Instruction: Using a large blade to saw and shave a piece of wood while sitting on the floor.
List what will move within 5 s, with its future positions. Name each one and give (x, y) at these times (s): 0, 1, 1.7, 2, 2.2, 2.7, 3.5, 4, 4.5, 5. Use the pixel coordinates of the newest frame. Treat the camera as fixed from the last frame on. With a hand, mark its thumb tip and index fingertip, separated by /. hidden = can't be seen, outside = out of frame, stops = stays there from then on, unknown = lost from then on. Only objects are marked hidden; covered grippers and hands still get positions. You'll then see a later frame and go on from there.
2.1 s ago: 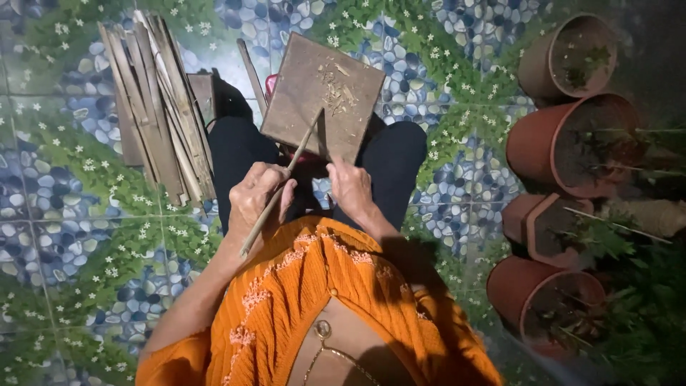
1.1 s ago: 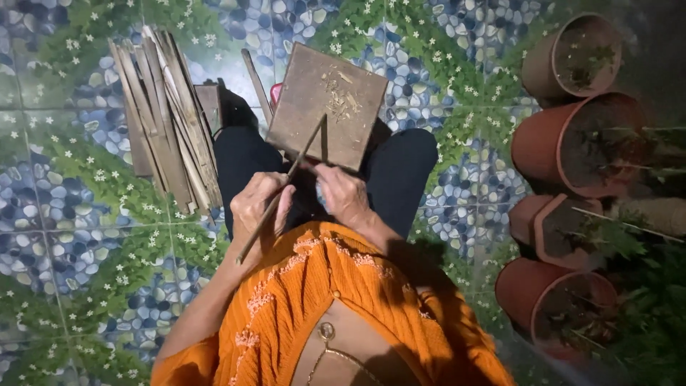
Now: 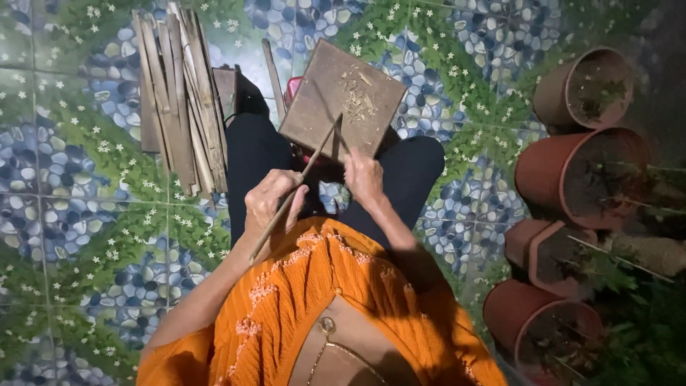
large dark knife: (340, 137) (315, 153) (321, 152) (347, 132) (331, 141) (344, 133) (344, 148) (339, 144) (336, 142) (323, 158)
left hand: (307, 184)/(304, 190) (301, 178)/(299, 184) (299, 180)/(296, 186) (299, 188)/(298, 191) (297, 185)/(297, 188) (303, 191)/(301, 195) (295, 185)/(292, 183) (300, 186)/(299, 189) (308, 194)/(307, 197) (306, 192)/(305, 193)
right hand: (343, 159)/(344, 153) (332, 175)/(329, 166) (335, 176)/(334, 168) (356, 163)/(360, 156) (338, 177)/(340, 171) (354, 164)/(358, 164) (355, 166)/(357, 163) (348, 167)/(350, 164) (343, 160)/(347, 153) (333, 178)/(333, 174)

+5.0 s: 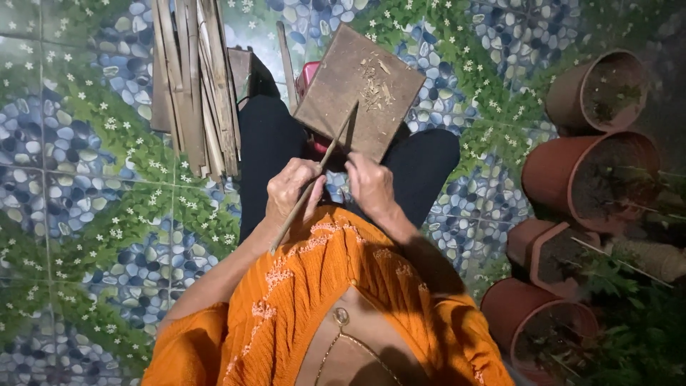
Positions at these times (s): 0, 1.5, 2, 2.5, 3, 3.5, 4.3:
large dark knife: (337, 145) (358, 122) (325, 129) (359, 118) (335, 141) (364, 116) (344, 124)
left hand: (324, 177)/(323, 179) (311, 169)/(308, 167) (321, 173)/(316, 175) (320, 182)/(315, 185) (326, 180)/(324, 179) (326, 184)/(325, 182) (315, 166)/(312, 168)
right hand: (346, 166)/(346, 162) (368, 149)/(373, 149) (346, 166)/(342, 145) (376, 153)/(369, 125) (361, 180)/(348, 156) (377, 155)/(371, 123) (359, 161)/(355, 137)

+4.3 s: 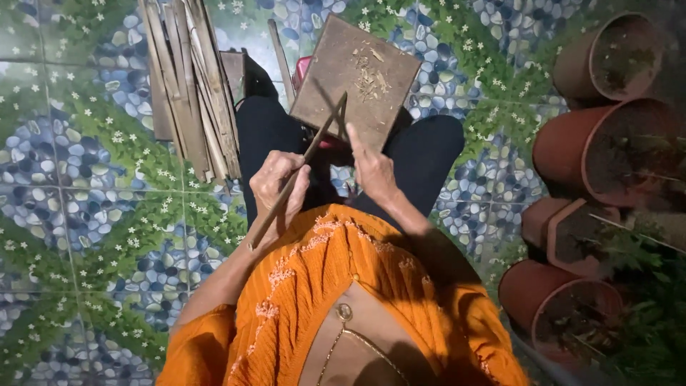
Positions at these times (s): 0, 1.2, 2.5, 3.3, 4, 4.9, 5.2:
large dark knife: (338, 118) (324, 139) (313, 145) (355, 132) (349, 117) (342, 109) (306, 128)
right hand: (356, 154)/(350, 130) (338, 168)/(338, 153) (344, 176)/(343, 166) (375, 154)/(380, 155) (358, 137)/(370, 145) (359, 128)/(364, 133) (339, 157)/(338, 149)

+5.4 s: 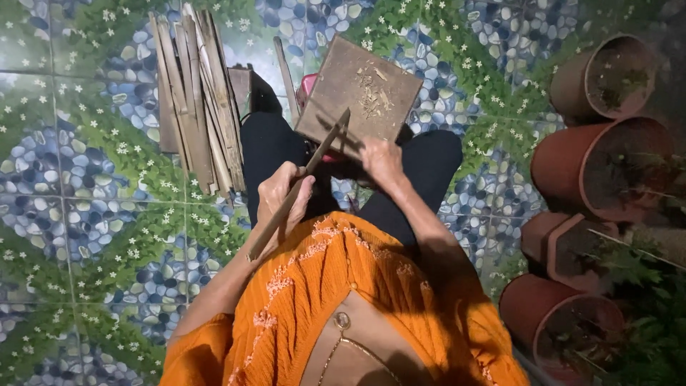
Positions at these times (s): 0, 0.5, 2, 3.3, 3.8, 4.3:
large dark knife: (343, 135) (342, 133) (344, 131) (336, 143) (340, 130) (323, 145)
left hand: (310, 179)/(304, 179) (314, 179)/(313, 175) (319, 182)/(314, 183) (327, 178)/(320, 181) (312, 167)/(307, 176) (312, 168)/(306, 174)
right hand: (358, 154)/(360, 149) (357, 151)/(365, 149) (364, 160)/(370, 158) (352, 167)/(358, 168) (359, 161)/(366, 159) (336, 161)/(338, 158)

